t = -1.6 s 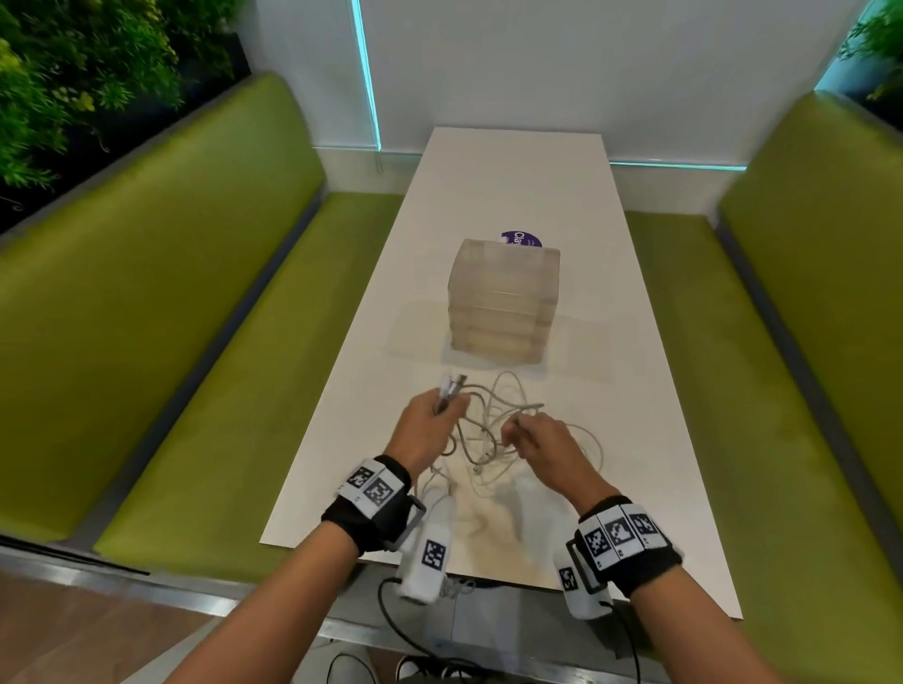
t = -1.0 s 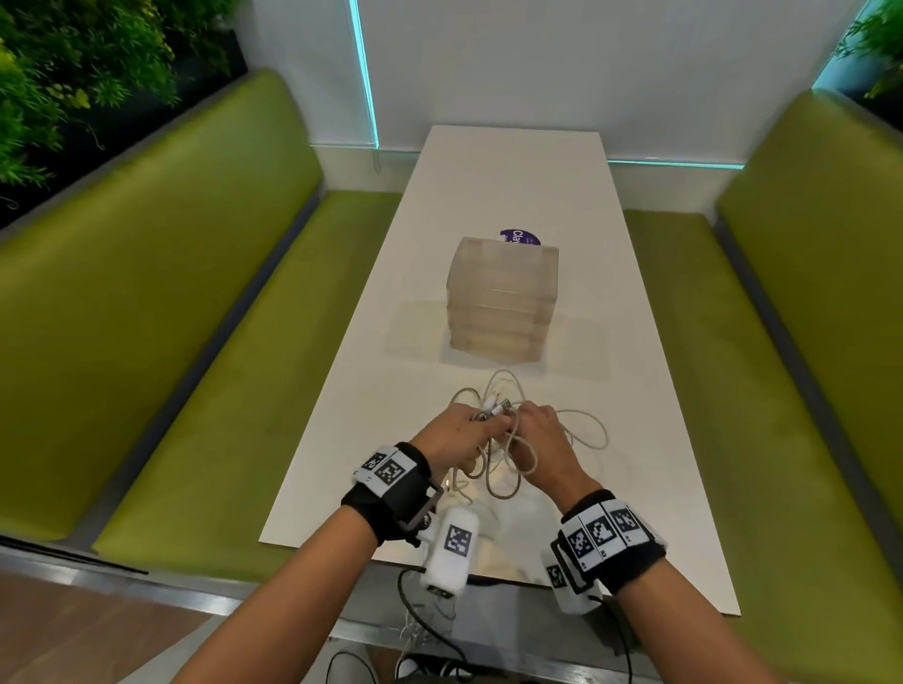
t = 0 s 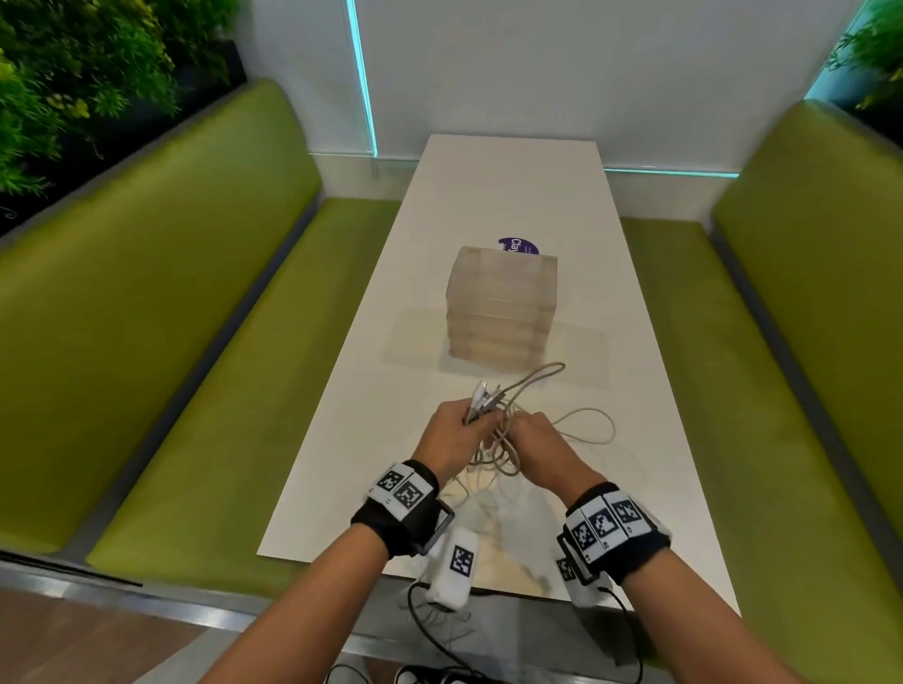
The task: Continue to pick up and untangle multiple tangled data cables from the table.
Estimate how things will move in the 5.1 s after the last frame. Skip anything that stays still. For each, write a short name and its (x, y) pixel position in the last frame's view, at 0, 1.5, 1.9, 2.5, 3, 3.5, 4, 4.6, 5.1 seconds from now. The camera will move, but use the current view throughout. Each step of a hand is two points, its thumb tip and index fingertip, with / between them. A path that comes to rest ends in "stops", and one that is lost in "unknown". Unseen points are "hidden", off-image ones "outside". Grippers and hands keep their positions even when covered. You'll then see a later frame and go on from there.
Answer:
bunch of white data cables: (498, 423) (462, 463) (459, 464) (453, 497) (396, 480) (393, 474) (402, 488) (426, 453) (409, 447)
left hand: (498, 413)/(496, 428) (472, 454)/(467, 427) (471, 475)/(462, 402) (448, 455)/(439, 384) (395, 375)/(400, 399) (395, 378)/(399, 402) (400, 411)/(404, 425) (427, 397)/(440, 391) (410, 384)/(422, 383)
right hand: (499, 439)/(492, 443) (458, 442)/(456, 403) (463, 457)/(483, 448) (468, 495)/(477, 485) (485, 664)/(445, 614) (479, 572)/(458, 554) (464, 448)/(457, 447) (438, 451)/(439, 447) (456, 452)/(462, 458)

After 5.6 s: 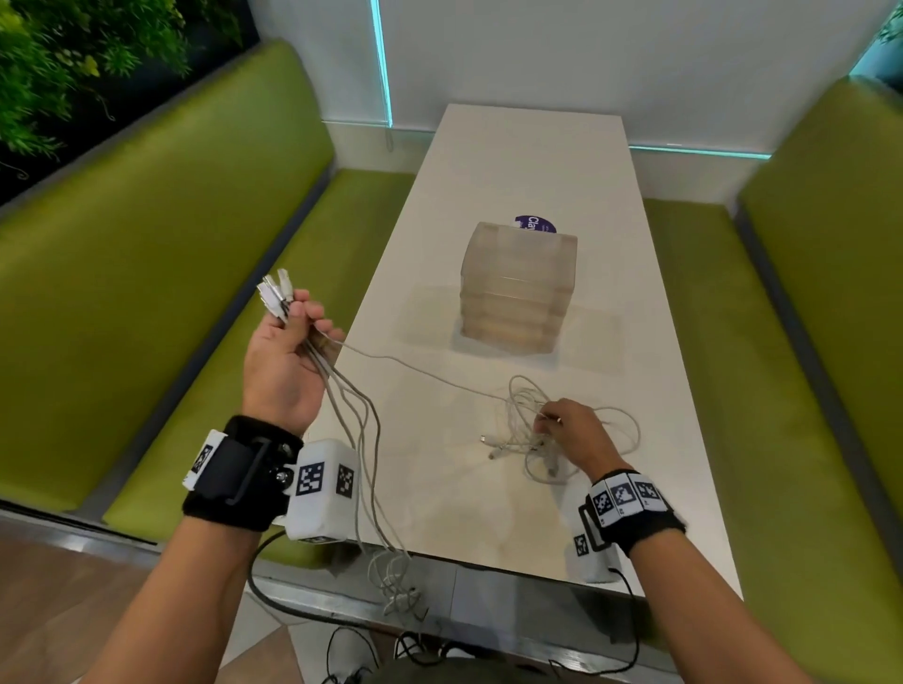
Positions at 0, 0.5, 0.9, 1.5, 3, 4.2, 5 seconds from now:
bunch of white data cables: (350, 402) (378, 413) (388, 421) (418, 439) (462, 432) (338, 384) (370, 409)
left hand: (299, 303)/(308, 296) (364, 336)/(374, 332) (378, 334)/(388, 332) (429, 365)/(442, 364) (466, 376)/(476, 374) (290, 305)/(297, 300) (339, 324)/(352, 319)
right hand: (544, 427)/(537, 433) (547, 395)/(537, 390) (500, 544)/(502, 538) (461, 491)/(437, 449) (473, 392)/(474, 390) (527, 393)/(522, 403) (485, 516)/(482, 536)

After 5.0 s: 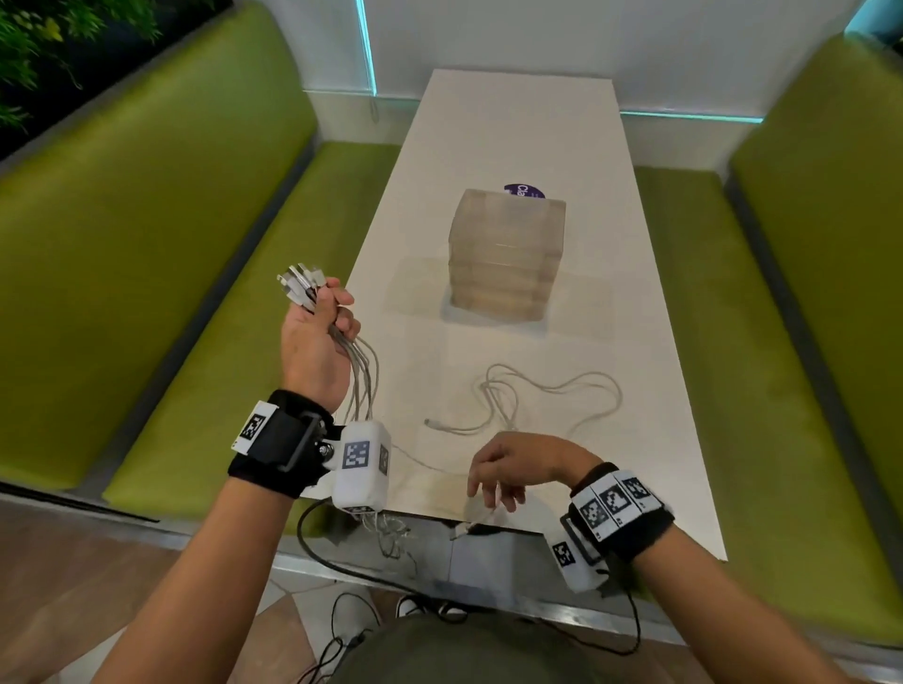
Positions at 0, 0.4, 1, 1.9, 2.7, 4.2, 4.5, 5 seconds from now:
bunch of white data cables: (360, 374) (380, 393) (415, 417) (367, 395) (437, 420) (435, 431) (424, 418) (343, 394)
left hand: (325, 290)/(337, 284) (365, 314)/(378, 316) (411, 341)/(428, 355) (330, 294)/(343, 324) (453, 336)/(466, 372) (457, 362)/(444, 401) (435, 350)/(429, 374) (288, 309)/(307, 331)
right hand: (476, 475)/(474, 494) (479, 472)/(475, 470) (442, 388)/(448, 385) (480, 424)/(495, 447) (453, 386)/(448, 401) (448, 392)/(448, 406) (441, 393)/(458, 382) (494, 451)/(493, 468)

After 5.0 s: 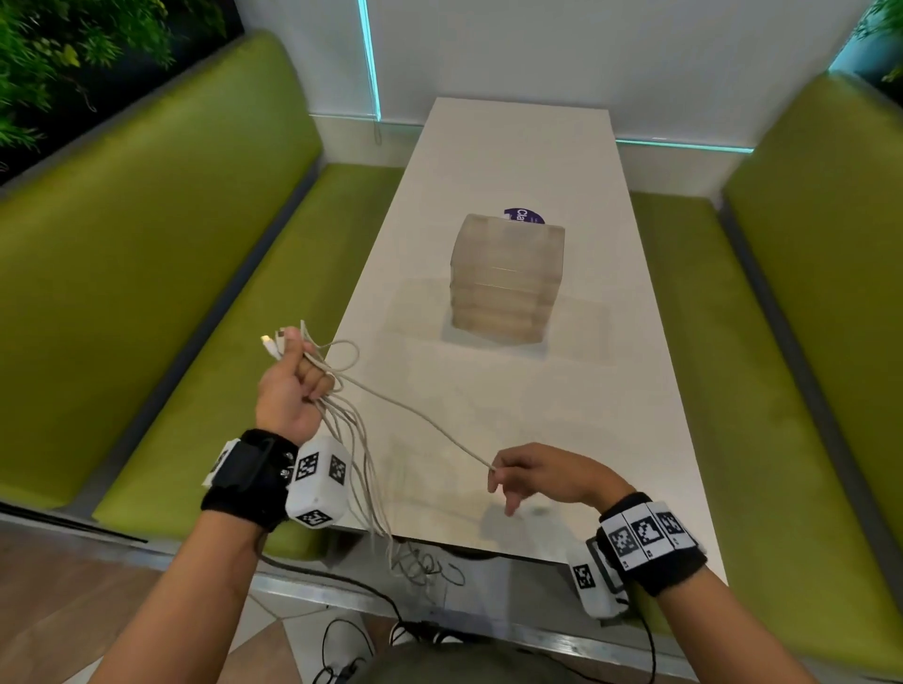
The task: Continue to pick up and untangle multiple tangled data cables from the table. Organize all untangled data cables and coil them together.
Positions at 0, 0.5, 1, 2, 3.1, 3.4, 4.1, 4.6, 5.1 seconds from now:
bunch of white data cables: (344, 416) (376, 423) (397, 452) (396, 465) (489, 357) (450, 375) (482, 352) (454, 330) (468, 327)
left hand: (292, 330)/(310, 353) (371, 343)/(377, 370) (415, 383)/(411, 412) (421, 381)/(408, 407) (504, 273)/(523, 308) (494, 288)/(488, 326) (478, 253)/(520, 265) (458, 258)/(478, 274) (463, 250)/(490, 251)
right hand: (494, 475)/(493, 493) (471, 565)/(466, 565) (483, 458)/(480, 422) (467, 480)/(455, 465) (500, 212)/(492, 221) (509, 302)/(494, 201) (517, 272)/(528, 296) (485, 276)/(501, 287) (452, 325)/(440, 336)

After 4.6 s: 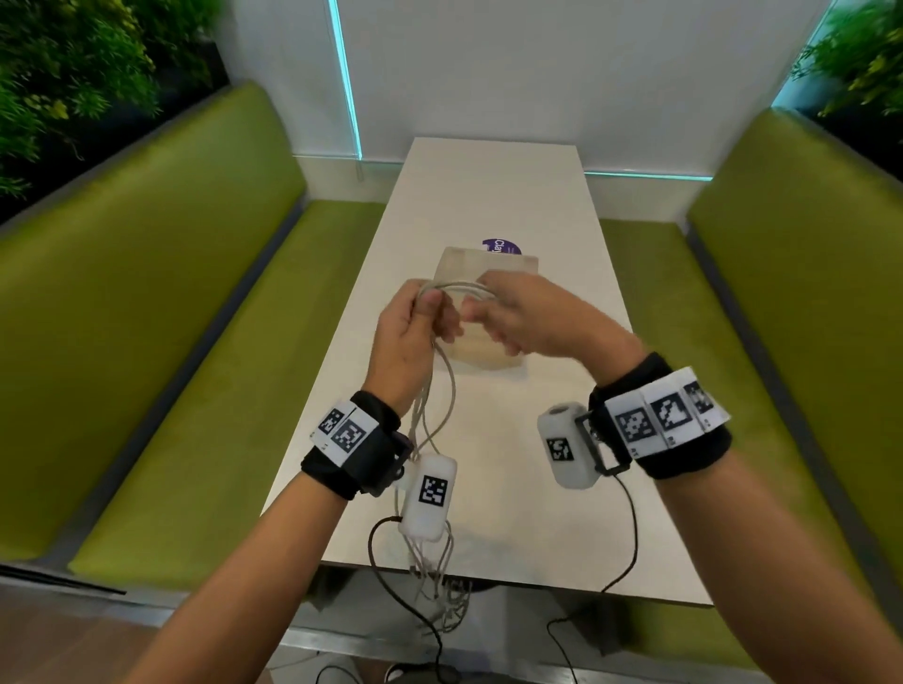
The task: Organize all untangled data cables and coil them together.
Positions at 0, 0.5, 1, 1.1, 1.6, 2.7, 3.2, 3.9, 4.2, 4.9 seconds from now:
bunch of white data cables: (432, 360) (445, 356) (461, 409) (462, 396) (501, 345) (441, 419) (438, 432) (433, 460) (459, 387) (430, 381)
left hand: (433, 292)/(452, 306) (437, 285)/(463, 285) (463, 307)/(472, 322) (463, 297)/(476, 320) (479, 370)/(503, 377) (450, 345)/(473, 432) (486, 432)/(469, 452) (485, 413)/(473, 464) (454, 403)/(460, 432) (399, 335)/(409, 308)
right hand: (459, 308)/(474, 317) (430, 355)/(419, 365) (443, 364)/(452, 401) (444, 363)/(457, 396) (498, 302)/(486, 344) (492, 404)/(480, 414) (474, 434)/(470, 436) (465, 452)/(471, 460) (483, 375)/(505, 376) (411, 397)/(424, 393)

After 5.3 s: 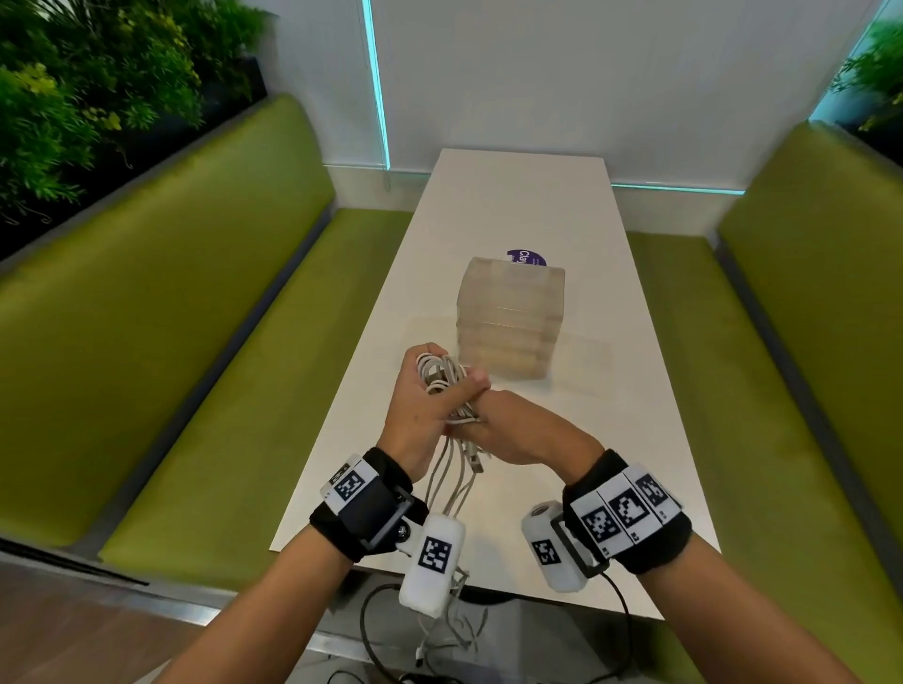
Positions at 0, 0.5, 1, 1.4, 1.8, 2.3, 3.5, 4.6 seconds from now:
bunch of white data cables: (451, 402) (460, 406) (474, 410) (528, 354) (566, 335) (565, 332) (497, 466) (499, 388)
left hand: (484, 380)/(452, 357) (481, 362)/(469, 365) (497, 370)/(483, 373) (516, 410)/(507, 372) (526, 407)/(531, 447) (519, 420)/(517, 458) (512, 488)/(488, 494) (465, 420)/(468, 456)
right hand: (441, 423)/(439, 412) (440, 435)/(435, 451) (453, 431)/(472, 465) (502, 359)/(510, 408) (542, 326)/(543, 355) (534, 330)/(547, 365) (508, 507)/(520, 478) (501, 416)/(519, 425)

